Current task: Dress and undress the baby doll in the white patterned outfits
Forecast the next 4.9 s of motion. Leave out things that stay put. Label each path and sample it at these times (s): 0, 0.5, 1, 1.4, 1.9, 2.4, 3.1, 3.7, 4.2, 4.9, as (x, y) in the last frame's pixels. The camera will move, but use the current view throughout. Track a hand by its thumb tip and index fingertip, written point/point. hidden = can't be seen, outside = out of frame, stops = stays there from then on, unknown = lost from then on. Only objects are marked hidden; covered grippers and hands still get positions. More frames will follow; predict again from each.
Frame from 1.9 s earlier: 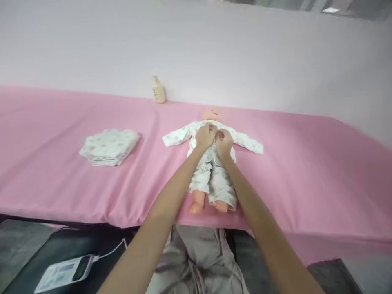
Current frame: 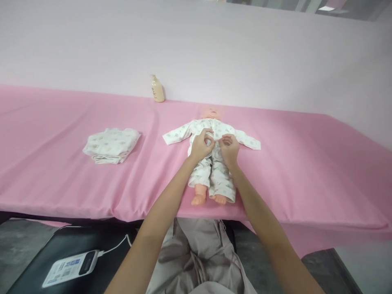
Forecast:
white patterned baby shirt: (214, 131) (213, 130) (213, 130) (212, 130) (236, 140) stops
white patterned baby pants: (212, 171) (212, 171) (212, 171) (212, 171) (212, 171) (209, 163) (212, 179) (215, 192) (217, 236) outside
left hand: (213, 142)/(214, 133) (213, 141)/(214, 138) (212, 140)/(212, 140) (210, 141)/(210, 138) (166, 135)/(171, 132) (209, 140)/(208, 131) (203, 164)/(207, 160) (206, 201)/(207, 187) (208, 234)/(212, 239) outside/(170, 293)

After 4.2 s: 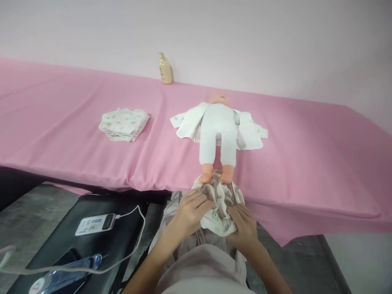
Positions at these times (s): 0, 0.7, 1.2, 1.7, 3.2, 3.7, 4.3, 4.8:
white patterned baby pants: (218, 206) (218, 261) (213, 231) (223, 245) (213, 217) (142, 85) (139, 94) (144, 94)
left hand: (210, 204)/(213, 209) (186, 275)/(179, 238) (165, 205)/(157, 207) unknown
right hand: (229, 217)/(223, 216) outside/(260, 276) (276, 245)/(279, 243) (307, 246)/(327, 257) (241, 292)/(206, 268) (239, 231)/(224, 213) (226, 144)/(219, 143) (199, 114)/(200, 109)

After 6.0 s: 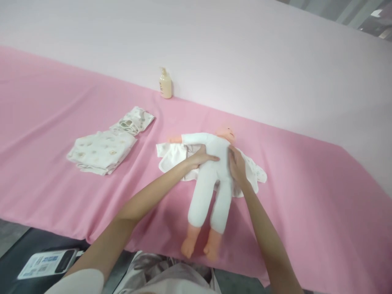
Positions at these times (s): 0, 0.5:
baby doll: (216, 165) (198, 137)
white patterned baby shirt: (236, 172) (228, 174)
left hand: (222, 158)/(214, 146) (196, 133)/(189, 112)
right hand: (232, 154)/(230, 147) (239, 165)/(237, 161)

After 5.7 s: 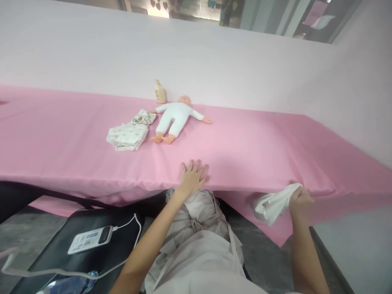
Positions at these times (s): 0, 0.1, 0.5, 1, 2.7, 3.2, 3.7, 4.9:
white patterned baby shirt: (276, 203) (277, 204) (271, 212) (215, 212) (211, 195) outside (220, 194) (213, 214)
left hand: (208, 177)/(208, 166) (209, 181)/(208, 168) (258, 228)/(259, 201) (222, 203)/(214, 198) (169, 187)/(183, 176) (170, 281)/(172, 258) unknown
right hand: (299, 188)/(293, 184) (302, 189)/(295, 187) (275, 199)/(274, 198) (236, 183)/(237, 183) (266, 187)/(243, 186) outside (252, 191)/(257, 203) (205, 196)/(204, 180)

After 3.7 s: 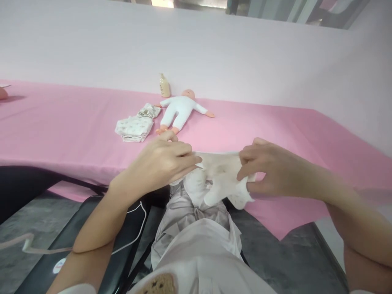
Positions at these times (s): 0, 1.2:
white patterned baby shirt: (217, 178) (210, 196)
right hand: (247, 175)/(251, 187) (204, 180)/(203, 166)

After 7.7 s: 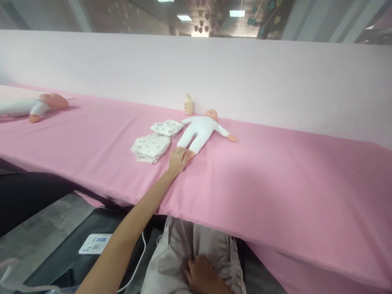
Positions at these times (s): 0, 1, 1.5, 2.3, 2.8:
right hand: (187, 274)/(189, 267) (180, 268)/(191, 253) unknown

